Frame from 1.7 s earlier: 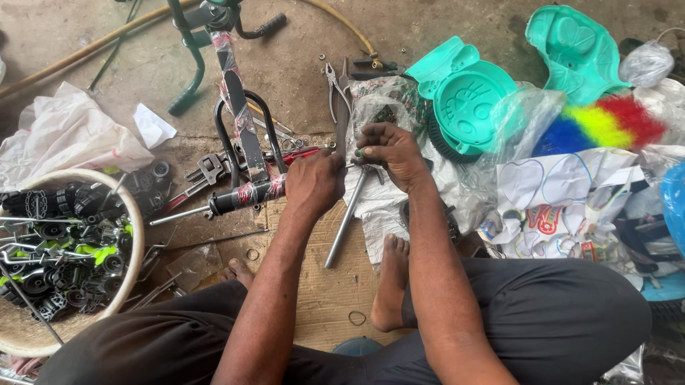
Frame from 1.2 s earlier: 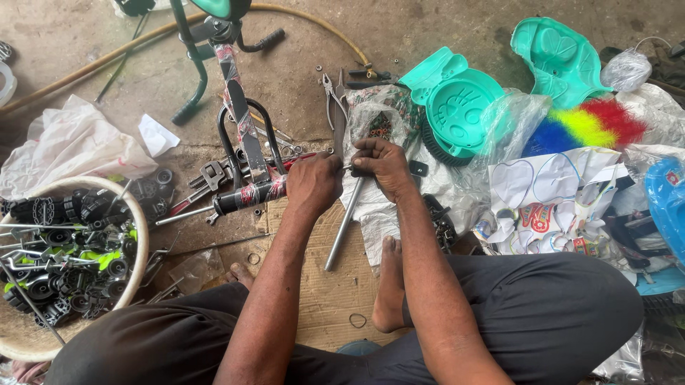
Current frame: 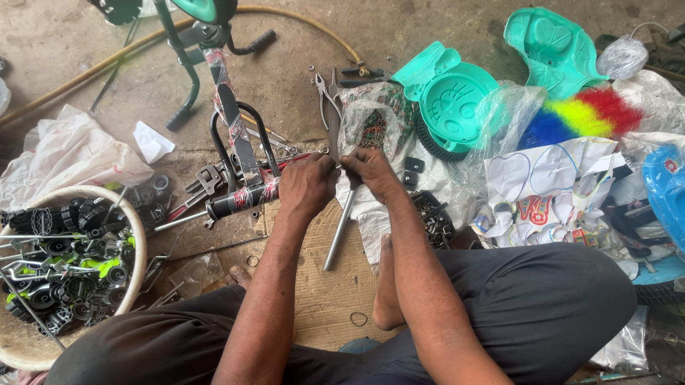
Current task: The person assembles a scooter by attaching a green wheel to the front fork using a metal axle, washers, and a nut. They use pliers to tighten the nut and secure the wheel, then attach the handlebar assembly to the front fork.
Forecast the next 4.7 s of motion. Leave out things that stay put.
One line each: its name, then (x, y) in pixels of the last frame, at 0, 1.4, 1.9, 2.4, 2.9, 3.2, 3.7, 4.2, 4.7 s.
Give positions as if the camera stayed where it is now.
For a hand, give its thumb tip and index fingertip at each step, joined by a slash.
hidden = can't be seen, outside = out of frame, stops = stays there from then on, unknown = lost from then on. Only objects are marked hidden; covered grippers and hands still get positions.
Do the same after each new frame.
clear plastic bag of washers and nuts: (374, 123) (368, 134) (368, 135) (370, 140) stops
right hand: (341, 158)/(346, 168) (379, 153)/(379, 147) (376, 170)/(370, 153) (382, 160)/(382, 153) (383, 160)/(384, 157) (380, 170)/(377, 165) (388, 172)/(382, 171) (389, 165)/(392, 148) (390, 169)/(384, 162)

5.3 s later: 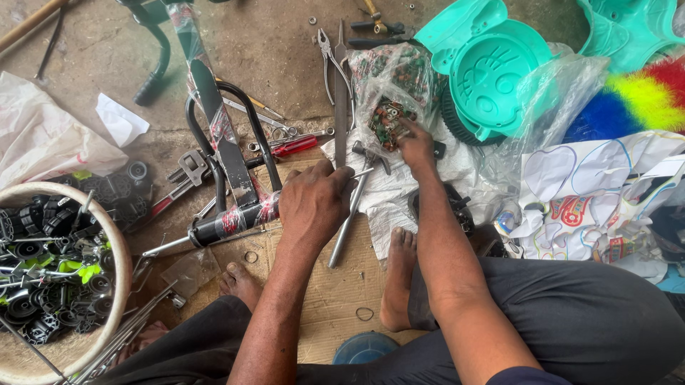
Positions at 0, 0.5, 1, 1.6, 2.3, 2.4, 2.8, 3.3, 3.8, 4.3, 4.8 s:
green wheel with black tire: (454, 123) (454, 123) (454, 123) (454, 123) (454, 123) (454, 123) (454, 123) (454, 123) (454, 117) (485, 83) (449, 125)
metal axle rod: (168, 246) (167, 246) (167, 246) (167, 246) (169, 246) (168, 247) (175, 243) (172, 245) (172, 249) (172, 254) (183, 237)
teal plastic cover with cat face: (487, 66) (487, 66) (487, 66) (487, 66) (487, 66) (487, 66) (487, 66) (487, 66) (487, 66) (525, 37) (529, 8)
clear plastic bag of washers and nuts: (390, 113) (391, 114) (391, 114) (391, 115) (388, 110) (387, 112) (392, 110) (408, 124) stops
left hand: (352, 183)/(348, 176) (352, 182)/(347, 177) (352, 183)/(347, 177) (351, 182)/(347, 176) (350, 184)/(348, 178) (351, 182)/(348, 177) (352, 182)/(350, 176) (354, 182)/(352, 177) (356, 185)/(353, 178) (358, 185)/(356, 182) (368, 174)/(363, 168)
right hand: (401, 142)/(401, 121) (403, 140)/(405, 120) (407, 144)/(407, 125) (410, 137)/(414, 133) (402, 121)/(404, 122) (404, 122)/(405, 119) (403, 119)/(404, 115) (405, 127)/(407, 120) (452, 122)/(465, 113) (478, 88)/(496, 95) (504, 132)/(486, 99)

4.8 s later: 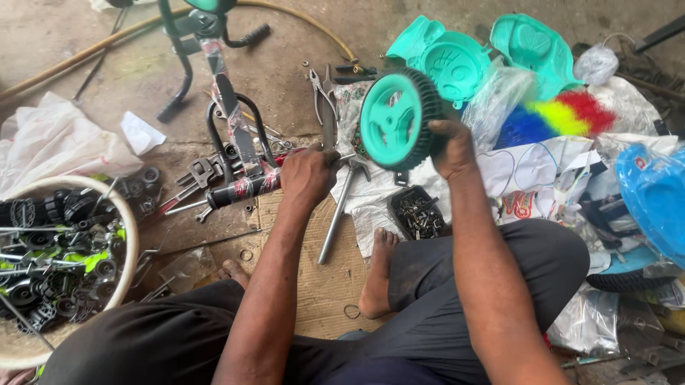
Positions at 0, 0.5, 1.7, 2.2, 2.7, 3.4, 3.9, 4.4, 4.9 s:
green wheel with black tire: (398, 120) (359, 148) (341, 157) (330, 154) (340, 157) (332, 160) (306, 172) (304, 171) (301, 167)
black and red tricycle frame: (230, 110) (222, 111) (227, 109) (218, 108) (233, 106) (219, 108) (206, 110) stops
metal axle rod: (187, 207) (180, 208) (185, 208) (173, 211) (311, 165) (301, 168) (276, 176) (273, 177) (270, 173)
left hand: (341, 163)/(338, 160) (335, 161)/(334, 159) (327, 165)/(321, 144) (301, 155)/(303, 146) (214, 172)/(187, 179) (194, 176)/(201, 192) (164, 172)/(167, 186) stops
right hand: (436, 124)/(424, 107) (390, 151)/(379, 135) (360, 140)/(349, 145) (370, 152)/(368, 141) (360, 137)/(350, 141) (350, 152)/(346, 146) (323, 167)/(318, 162) (339, 154)/(334, 158) (352, 166)/(345, 156)

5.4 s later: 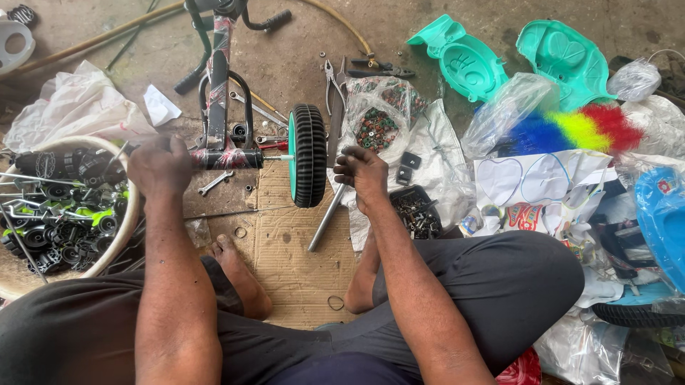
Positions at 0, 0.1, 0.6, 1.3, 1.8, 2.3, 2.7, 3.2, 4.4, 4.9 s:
left hand: (172, 139)/(178, 154) (175, 138)/(179, 153) (176, 138)/(179, 151) (175, 139)/(179, 155) (174, 139)/(179, 155) (174, 141)/(179, 157) (177, 131)/(170, 133) (342, 187)/(336, 188) (323, 161)/(334, 156) (319, 157)/(333, 155)
right hand: (349, 159)/(345, 150) (344, 155)/(341, 148) (331, 148)/(330, 146) (330, 149)/(326, 147) (328, 150)/(326, 148) (334, 156)/(326, 151) (331, 163)/(327, 155) (328, 165)/(319, 149) (328, 165)/(328, 158) (326, 168)/(328, 160)

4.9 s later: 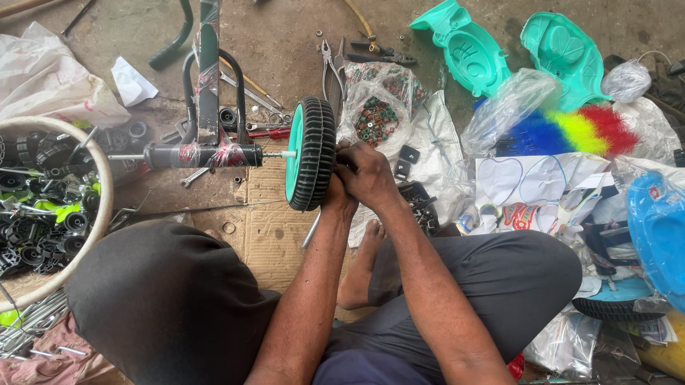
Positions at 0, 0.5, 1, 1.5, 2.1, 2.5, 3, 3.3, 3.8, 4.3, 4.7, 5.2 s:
green wheel with black tire: (310, 154) (310, 154) (311, 158) (309, 157) (309, 154) (310, 160) (305, 159) (292, 167) (279, 174) (281, 176) (280, 177) (278, 170)
black and red tricycle frame: (209, 73) (208, 72) (209, 75) (207, 75) (207, 76) (214, 75) (208, 72) (207, 75) (191, 77) (194, 89) (193, 86) (189, 83)
metal axle rod: (275, 155) (275, 155) (276, 158) (275, 157) (274, 156) (277, 159) (272, 159) (259, 164) (245, 170) (248, 173) (246, 174) (244, 169)
left hand: (327, 150)/(342, 149) (328, 151)/(339, 151) (327, 153)/(339, 149) (329, 152)/(338, 149) (335, 151)/(342, 150) (333, 163)/(342, 159) (345, 174)/(334, 153) (334, 175)/(328, 154) (319, 193)/(310, 188) (304, 176)/(311, 182) (302, 171)/(311, 184) (304, 167)/(313, 173)
right hand: (337, 164)/(339, 156) (339, 161)/(340, 151) (347, 166)/(341, 153) (347, 158)/(340, 154) (344, 149)/(342, 146) (339, 145)/(342, 148) (336, 147)/(340, 149) (322, 155)/(327, 160) (312, 166)/(315, 170) (314, 170)/(322, 170) (312, 177)/(318, 176) (314, 169)/(314, 163)

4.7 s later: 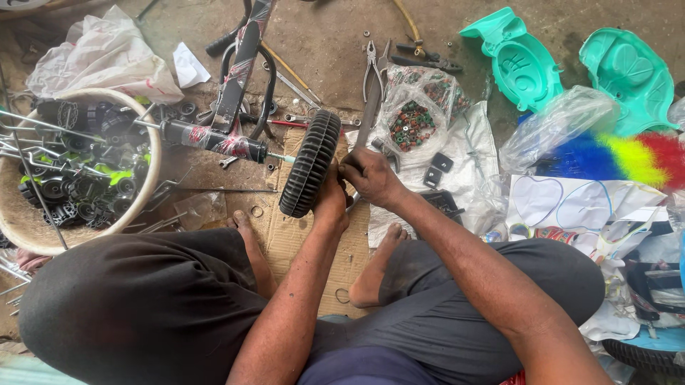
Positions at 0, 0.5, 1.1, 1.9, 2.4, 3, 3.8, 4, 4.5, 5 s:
green wheel with black tire: (310, 164) (310, 156) (313, 160) (329, 174) (321, 174) (318, 162) (310, 146) stops
black and red tricycle frame: (241, 66) (237, 63) (240, 67) (256, 56) (254, 60) (253, 63) (238, 43) (237, 45) (237, 49) (237, 52)
metal axle rod: (279, 156) (278, 151) (282, 155) (295, 166) (292, 165) (289, 156) (278, 140) stops
metal pliers: (371, 66) (371, 66) (371, 66) (380, 42) (374, 57) (415, 102) (371, 155) (368, 155) (366, 159) (364, 162)
left hand: (333, 160)/(340, 174) (335, 157)/(343, 163) (339, 162)/(349, 166) (337, 173)/(343, 182) (334, 164)/(340, 174) (343, 159)/(350, 170) (336, 147)/(343, 157) (336, 147)/(342, 156) (335, 149)/(339, 156) (337, 154)/(342, 161)
right hand: (342, 167)/(348, 167) (345, 160)/(346, 154) (350, 161)/(348, 163) (373, 71)/(388, 56) (379, 74)/(382, 73) (409, 101)/(406, 98) (405, 168)/(383, 144) (403, 168)/(382, 145) (399, 169)/(379, 149) (383, 173)/(379, 163)

